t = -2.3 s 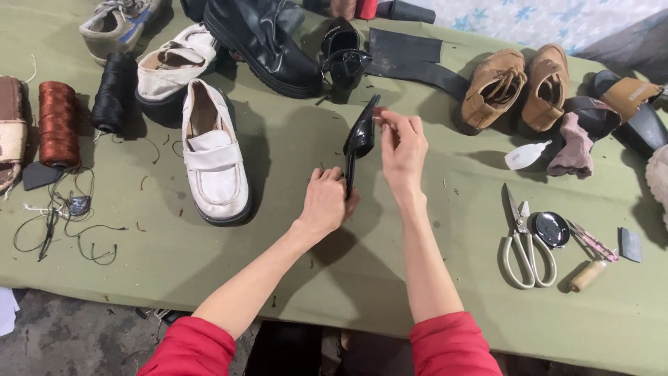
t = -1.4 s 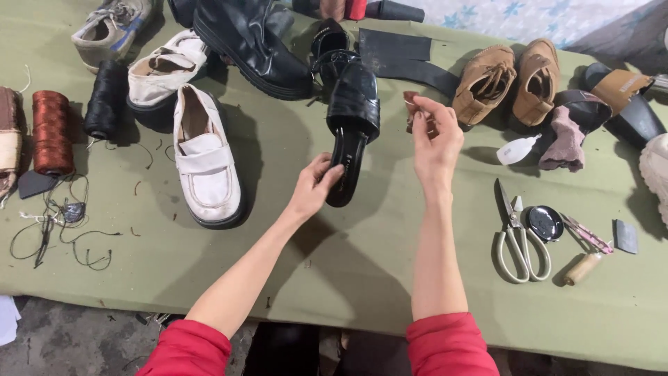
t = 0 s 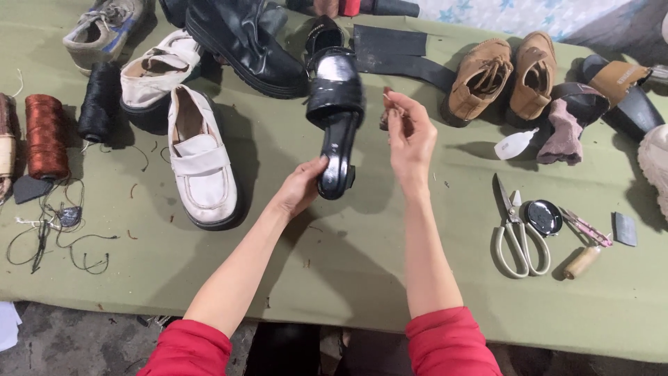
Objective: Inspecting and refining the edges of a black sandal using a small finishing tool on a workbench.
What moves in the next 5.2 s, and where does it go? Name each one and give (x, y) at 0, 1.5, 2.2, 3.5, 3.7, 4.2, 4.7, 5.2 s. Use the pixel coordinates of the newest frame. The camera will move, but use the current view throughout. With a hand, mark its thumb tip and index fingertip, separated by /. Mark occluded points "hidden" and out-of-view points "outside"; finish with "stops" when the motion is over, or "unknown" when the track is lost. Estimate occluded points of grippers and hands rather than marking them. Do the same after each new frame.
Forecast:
black heeled slide sandal: (336, 117) (293, 110) (286, 116) (281, 122) (283, 122) (287, 132) (307, 142) (305, 146)
small brown polishing cloth: (388, 109) (322, 149) (342, 135) (326, 131) (336, 131) (429, 129) (568, 207) (549, 205)
left hand: (328, 159)/(340, 162) (290, 136)/(315, 131) (284, 134)/(302, 126) (292, 129)/(302, 125) (292, 133)/(301, 129) (312, 146)/(310, 139) (348, 167)/(345, 156) (338, 158)/(336, 162)
right hand: (392, 112)/(389, 94) (327, 156)/(317, 151) (347, 140)/(341, 132) (334, 142)/(330, 136) (344, 140)/(340, 134) (439, 127)/(438, 115) (568, 211)/(566, 203) (548, 213)/(550, 201)

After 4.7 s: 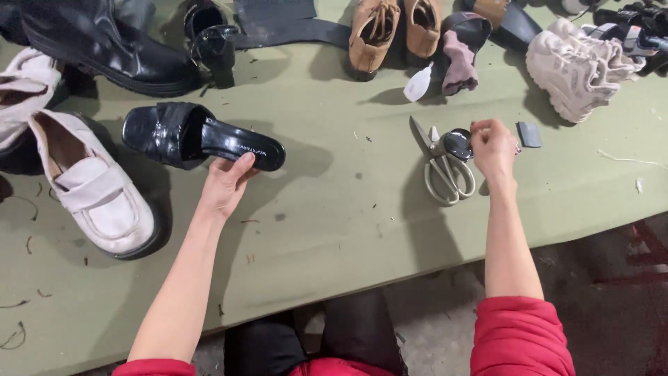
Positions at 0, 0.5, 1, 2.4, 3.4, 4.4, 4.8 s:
black heeled slide sandal: (202, 138) (205, 143) (201, 138) (194, 132) (191, 130) (177, 132) (175, 130)
small brown polishing cloth: (475, 132) (462, 134) (324, 129) (288, 124) (269, 144) (233, 153) (232, 174)
left hand: (257, 152)/(250, 141) (246, 145)/(245, 150) (235, 143)/(225, 153) (249, 144)/(243, 137) (255, 152)/(243, 143) (230, 149)/(219, 133) (225, 142)/(214, 128)
right hand: (476, 135)/(472, 128) (462, 142)/(461, 130) (331, 129)/(328, 115) (291, 131)/(289, 125) (270, 148)/(267, 143) (241, 164)/(231, 162) (239, 181)/(233, 181)

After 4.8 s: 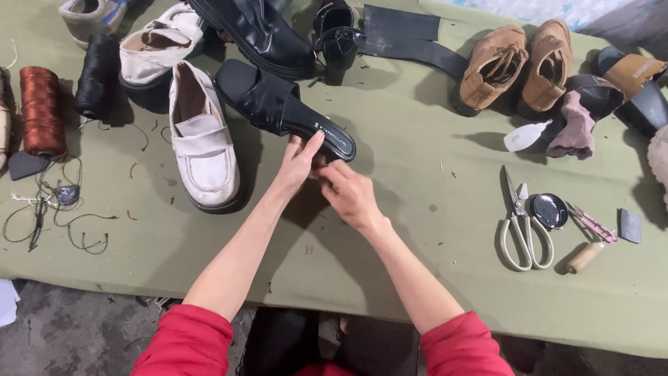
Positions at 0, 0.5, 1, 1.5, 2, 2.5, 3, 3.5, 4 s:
black heeled slide sandal: (285, 111) (284, 114) (300, 108) (348, 130) (358, 128) (325, 111) (345, 127) (316, 112) (266, 100)
small brown polishing cloth: (322, 167) (318, 161) (343, 157) (349, 159) (339, 145) (329, 131) (335, 137) (341, 143) (332, 157)
left hand: (323, 135)/(317, 119) (316, 129)/(319, 131) (313, 130)/(313, 124) (338, 141)/(344, 132) (347, 154)/(365, 141) (313, 132)/(342, 128) (341, 146)/(349, 132) (321, 127)/(331, 115) (277, 111)/(296, 109)
right hand: (324, 175)/(320, 173) (324, 173)/(319, 174) (343, 162)/(340, 151) (347, 163)/(353, 148) (349, 165)/(355, 136) (329, 170)/(322, 149) (364, 150)/(361, 137) (345, 159)/(338, 147) (338, 169)/(329, 158)

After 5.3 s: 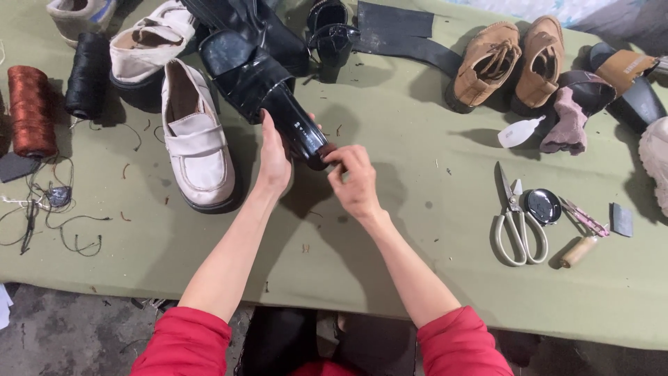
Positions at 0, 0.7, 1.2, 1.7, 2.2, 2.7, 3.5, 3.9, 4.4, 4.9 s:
black heeled slide sandal: (267, 96) (280, 93) (272, 100) (314, 107) (331, 110) (325, 108) (335, 111) (349, 120) stops
small brown polishing cloth: (329, 154) (325, 155) (323, 157) (383, 101) (347, 86) (376, 93) (369, 85) (392, 69) (378, 96) (403, 88)
left hand: (266, 112)/(304, 110) (287, 115)/(319, 116) (302, 121)/(300, 112) (323, 141)/(321, 135) (334, 148)/(323, 152) (329, 143)/(330, 142) (336, 150)/(325, 150) (350, 156)/(334, 158) (350, 156)/(333, 162) (338, 156)/(323, 165)
right hand: (343, 164)/(328, 158) (311, 146)/(300, 143) (334, 166)/(322, 166) (385, 116)/(375, 108) (354, 107)/(345, 95) (380, 106)/(378, 93) (369, 101)/(370, 91) (397, 86)/(397, 80) (387, 108)/(382, 106) (403, 97)/(402, 91)

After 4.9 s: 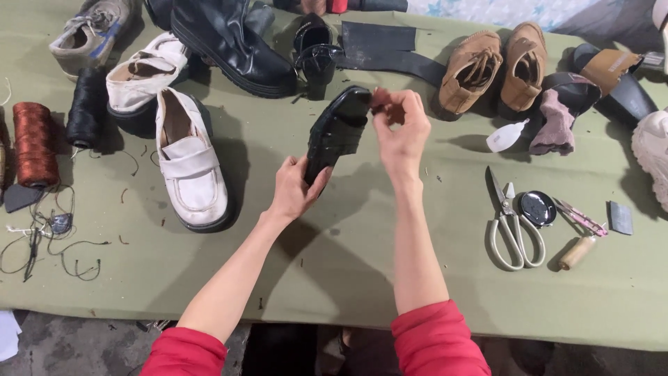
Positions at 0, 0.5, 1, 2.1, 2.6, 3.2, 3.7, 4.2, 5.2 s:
black heeled slide sandal: (335, 138) (336, 140) (333, 131) (322, 126) (314, 113) (324, 120) (360, 110) (372, 76) (370, 57)
small brown polishing cloth: (382, 102) (372, 93) (374, 89) (375, 126) (365, 138) (369, 140) (388, 139) (387, 140) (379, 136)
left hand: (326, 171)/(313, 181) (324, 173)/(313, 169) (325, 164)/(314, 162) (321, 159)/(315, 165) (314, 149)/(305, 167) (313, 112)/(331, 131) (355, 97)/(362, 122) (379, 77)/(361, 96) (372, 85)/(350, 70)
right hand: (384, 111)/(381, 105) (383, 108)/(381, 100) (393, 102)/(383, 95) (382, 132)/(381, 127) (373, 147)/(370, 142) (375, 146)/(372, 142) (390, 145)/(389, 140) (389, 148)/(391, 140) (383, 147)/(382, 139)

